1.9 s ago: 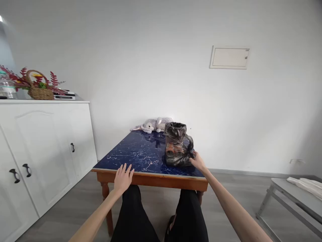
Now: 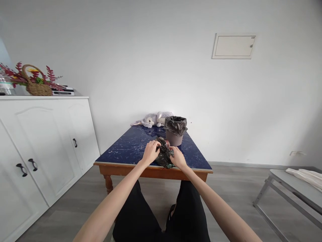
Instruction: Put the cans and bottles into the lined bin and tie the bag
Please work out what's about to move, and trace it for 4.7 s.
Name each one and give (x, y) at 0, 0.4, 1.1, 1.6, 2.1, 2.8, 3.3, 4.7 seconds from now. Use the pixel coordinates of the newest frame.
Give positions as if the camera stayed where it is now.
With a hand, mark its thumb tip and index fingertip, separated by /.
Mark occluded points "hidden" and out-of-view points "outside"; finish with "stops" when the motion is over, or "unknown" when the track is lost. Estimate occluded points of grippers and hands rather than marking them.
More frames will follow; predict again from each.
loose black plastic bag: (164, 154) (162, 154) (162, 155) (162, 154) (159, 155) (162, 154) (161, 151) (154, 147)
left hand: (160, 149)/(160, 147) (156, 148)/(155, 149) (148, 148)/(150, 142) (151, 142)/(150, 141) (148, 153)/(151, 148) (158, 151)/(157, 146) (160, 149)/(159, 145) (129, 135)/(127, 132)
right hand: (167, 153)/(168, 150) (167, 153)/(170, 150) (175, 156)/(173, 146) (176, 145)/(177, 144) (170, 147)/(171, 147) (171, 160)/(172, 157) (164, 162)/(167, 152) (162, 157)/(163, 149)

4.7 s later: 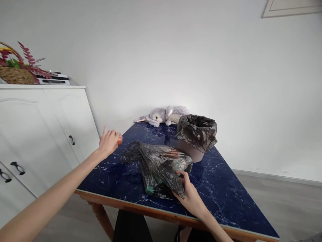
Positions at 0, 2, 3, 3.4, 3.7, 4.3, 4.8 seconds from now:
loose black plastic bag: (160, 168) (167, 163) (165, 167) (160, 170) (161, 171) (162, 173) (164, 171)
orange soda can: (119, 139) (129, 142) stops
orange soda can: hidden hidden (169, 148) (114, 159) (106, 158) (116, 154) (120, 151)
left hand: (123, 142)/(120, 137) (169, 151)/(175, 143) (167, 154)/(163, 150) (107, 164)/(108, 156) (101, 159)/(104, 147) (121, 156)/(118, 136) (158, 185)/(168, 180)
right hand: (174, 191)/(176, 174) (178, 192)/(174, 176) (180, 185)/(179, 172) (178, 186)/(180, 172) (178, 189)/(179, 173) (177, 187)/(179, 174) (179, 189)/(180, 174)

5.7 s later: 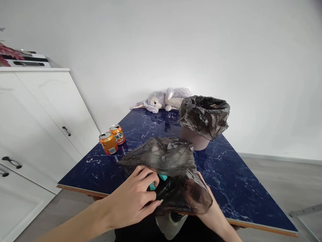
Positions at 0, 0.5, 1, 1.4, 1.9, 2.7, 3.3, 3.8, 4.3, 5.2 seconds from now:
loose black plastic bag: (169, 173) (160, 172) (161, 171) (159, 173) (157, 174) (156, 174) (160, 169) (162, 176) (161, 175) (164, 176)
clear bottle with teal cap: (162, 168) (152, 159) (146, 159) (126, 161) (79, 157) (93, 146) stops
clear bottle with teal cap: hidden hidden hidden hidden hidden hidden hidden (148, 169) (137, 154) (121, 132)
left hand: (161, 198)/(152, 203) (148, 180)/(138, 170) (140, 168)/(134, 166) (122, 158)/(109, 164) (69, 138)/(45, 153) (87, 140)/(81, 148) (168, 173)/(172, 167) (132, 167)/(132, 159) unknown
right hand: (185, 191)/(185, 172) (180, 197)/(181, 175) (179, 196)/(179, 175) (181, 190)/(183, 174) (187, 184)/(187, 172) (186, 184)/(187, 172) (182, 187)/(184, 173) (188, 187)/(188, 165) (194, 187)/(187, 170) (196, 187)/(190, 171)

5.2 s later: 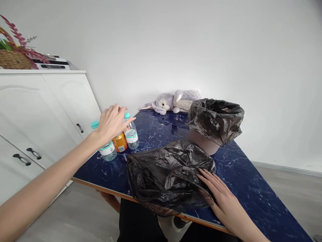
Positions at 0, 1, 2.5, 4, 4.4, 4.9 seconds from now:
loose black plastic bag: (170, 177) (165, 187) (172, 170) (179, 173) (190, 164) (199, 166)
left hand: (133, 117)/(126, 110) (157, 165)/(147, 171) (143, 164)/(155, 149) (173, 216)/(195, 210) (193, 187)/(204, 172) (195, 184)/(203, 178)
right hand: (203, 192)/(197, 175) (199, 176)/(195, 172) (201, 172)/(201, 157) (188, 170)/(175, 167) (210, 168)/(217, 158) (196, 176)/(199, 162)

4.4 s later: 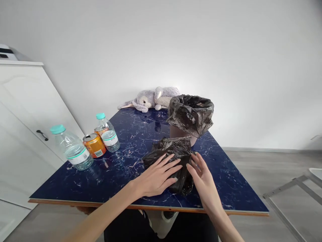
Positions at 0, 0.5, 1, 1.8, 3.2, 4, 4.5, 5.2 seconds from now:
loose black plastic bag: (172, 161) (180, 162) (177, 162) (172, 163) (210, 169) stops
small bin with black liner: (189, 120) (189, 120) (189, 120) (189, 120) (189, 120) (173, 129) (156, 144) (159, 140)
left hand: (176, 183)/(185, 167) (177, 180)/(185, 172) (164, 192)/(166, 175) (160, 157)/(162, 153) (130, 182)/(135, 171) (124, 188)/(129, 182) (122, 188)/(126, 182) (131, 181)/(127, 172)
right hand: (189, 162)/(195, 152) (179, 171)/(180, 157) (186, 182)/(180, 182) (170, 174)/(168, 160) (194, 188)/(200, 166) (177, 120)/(181, 115) (182, 146)/(180, 130) (190, 178)/(193, 178)

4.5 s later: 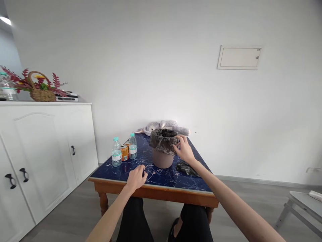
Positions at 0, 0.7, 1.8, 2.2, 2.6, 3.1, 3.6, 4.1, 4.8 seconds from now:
clear bottle with teal cap: (117, 153) (117, 153) (117, 153) (117, 153) (117, 153) (117, 153) (117, 153) (109, 152) hidden
clear bottle with teal cap: (133, 147) (133, 147) (133, 147) (133, 147) (134, 148) (147, 117) hidden hidden hidden
left hand: (145, 171)/(146, 169) (148, 171)/(146, 166) (119, 141)/(119, 137) (125, 139)/(122, 132) (139, 137)/(138, 133) (144, 117)/(144, 110) (139, 128)/(139, 124) (121, 134)/(119, 131) (164, 124)/(162, 123)
right hand: (175, 146)/(175, 140) (183, 173)/(186, 175) stops

